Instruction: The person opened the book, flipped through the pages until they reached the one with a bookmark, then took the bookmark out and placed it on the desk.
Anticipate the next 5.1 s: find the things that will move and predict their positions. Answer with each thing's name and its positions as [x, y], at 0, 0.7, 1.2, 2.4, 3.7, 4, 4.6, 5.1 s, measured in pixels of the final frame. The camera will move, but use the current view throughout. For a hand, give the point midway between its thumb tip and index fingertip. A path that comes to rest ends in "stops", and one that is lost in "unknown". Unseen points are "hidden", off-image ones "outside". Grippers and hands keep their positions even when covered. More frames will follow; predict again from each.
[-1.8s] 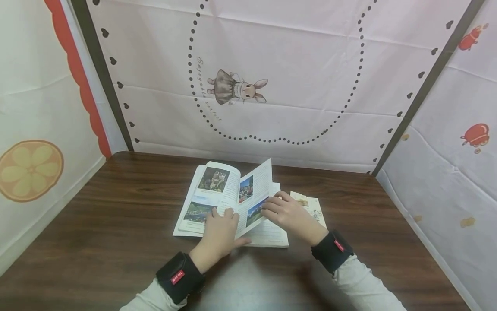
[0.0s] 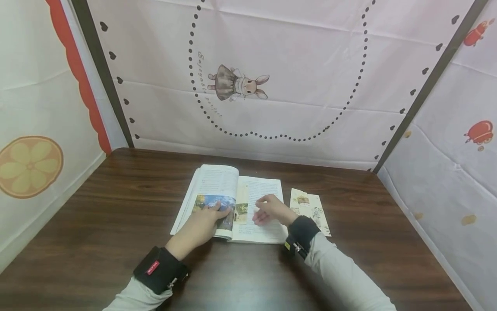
cream bookmark with green picture: [242, 204] [246, 202] [306, 204] [328, 214] stops
left hand: [215, 215] [221, 216] [220, 215] [222, 216] [229, 220] [232, 225] [224, 216] [205, 196]
right hand: [244, 205] [236, 207] [294, 209] [263, 227] [263, 219] [253, 209] [258, 204] [265, 228]

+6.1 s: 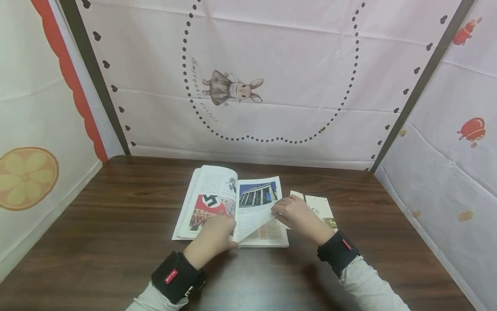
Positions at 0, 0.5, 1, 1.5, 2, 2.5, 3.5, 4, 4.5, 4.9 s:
left hand: [226, 239] [229, 230] [216, 212] [223, 225] [220, 224] [226, 235] [218, 221] [202, 199] [217, 215] [222, 227]
right hand: [263, 215] [257, 206] [266, 232] [267, 240] [273, 232] [264, 214] [267, 223] [267, 237] [268, 234] [270, 233]

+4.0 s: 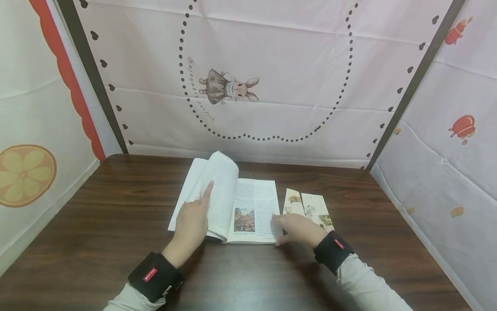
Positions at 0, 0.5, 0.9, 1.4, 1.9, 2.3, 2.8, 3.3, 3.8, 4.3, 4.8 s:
left hand: [198, 197] [214, 212] [218, 224] [226, 234] [224, 227] [218, 217] [196, 197] [215, 220] [217, 217] [224, 225] [216, 222]
right hand: [263, 233] [264, 231] [265, 230] [260, 212] [250, 206] [257, 208] [258, 233] [258, 233] [260, 231] [254, 214] [248, 203]

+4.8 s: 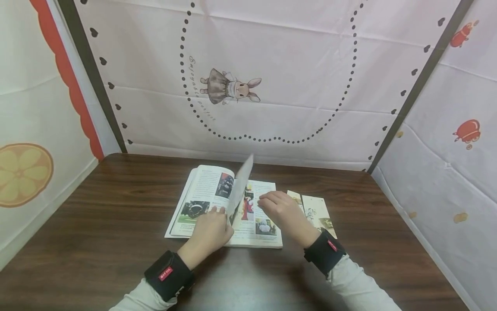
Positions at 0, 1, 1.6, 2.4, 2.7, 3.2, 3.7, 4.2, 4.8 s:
cream bookmark with pale drawing: [239, 212] [239, 212] [237, 209] [272, 203] [308, 206] [333, 215] [335, 220] stops
right hand: [248, 206] [254, 232] [236, 208] [267, 204] [299, 207] [323, 215] [309, 209] [253, 233] [259, 234]

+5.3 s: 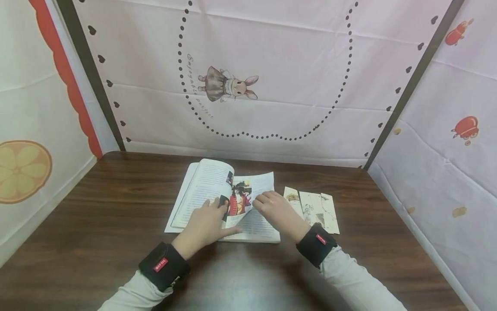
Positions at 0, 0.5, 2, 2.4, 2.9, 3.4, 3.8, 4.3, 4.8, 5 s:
left hand: [225, 216] [217, 210] [214, 218] [215, 219] [223, 226] [214, 211] [202, 197] [214, 219] stops
right hand: [246, 207] [243, 194] [258, 229] [262, 219] [246, 202] [251, 204] [254, 226] [254, 229] [262, 225] [261, 222]

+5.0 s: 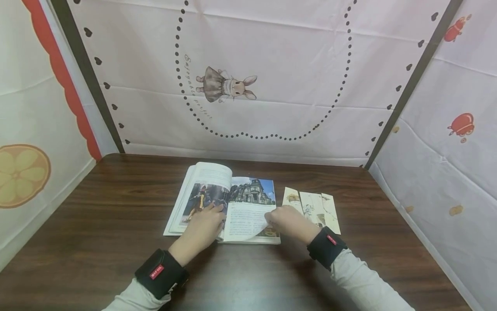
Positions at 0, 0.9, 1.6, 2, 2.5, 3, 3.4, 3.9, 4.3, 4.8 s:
left hand: [214, 219] [220, 226] [194, 198] [191, 197] [209, 219] [214, 223] [215, 231] [221, 230] [214, 217] [186, 193]
right hand: [261, 223] [248, 202] [256, 228] [256, 230] [256, 229] [257, 230] [252, 215] [239, 203] [239, 197] [252, 232]

